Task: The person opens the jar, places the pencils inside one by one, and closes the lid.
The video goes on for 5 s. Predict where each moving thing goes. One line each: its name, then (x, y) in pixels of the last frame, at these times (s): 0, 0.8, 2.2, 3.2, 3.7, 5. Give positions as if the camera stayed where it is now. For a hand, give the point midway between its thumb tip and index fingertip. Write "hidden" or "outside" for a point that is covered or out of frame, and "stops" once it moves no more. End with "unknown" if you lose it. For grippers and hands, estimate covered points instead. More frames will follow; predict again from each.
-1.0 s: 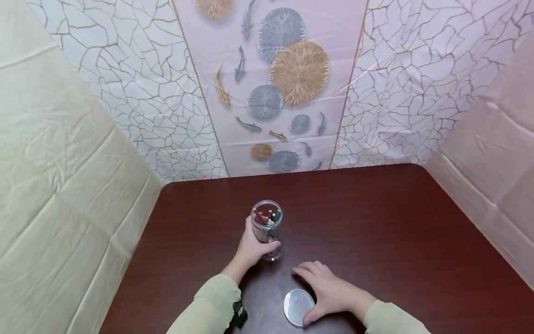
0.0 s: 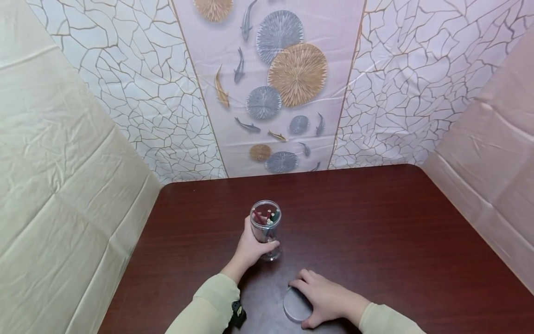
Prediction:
clear round plastic lid: (299, 304) (305, 246) (278, 212) (265, 213) stops
right hand: (300, 301) (308, 245) (280, 209) (267, 212) (278, 215) (274, 210)

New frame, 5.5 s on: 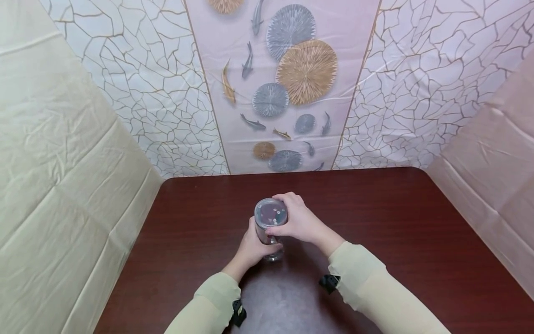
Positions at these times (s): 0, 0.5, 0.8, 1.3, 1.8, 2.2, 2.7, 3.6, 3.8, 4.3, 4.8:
clear round plastic lid: (271, 213) (271, 213) (272, 216) (273, 216) (271, 216) (273, 216) (271, 215) (280, 219) stops
clear jar of colored pencils: (270, 234) (271, 234) (272, 235) (273, 235) (272, 236) (273, 235) (273, 235) (281, 239) stops
left hand: (277, 229) (278, 229) (279, 232) (280, 232) (280, 232) (281, 232) (280, 230) (289, 236) stops
right hand: (275, 214) (272, 213) (273, 216) (287, 214) (275, 218) (285, 212) (274, 217) (282, 220) stops

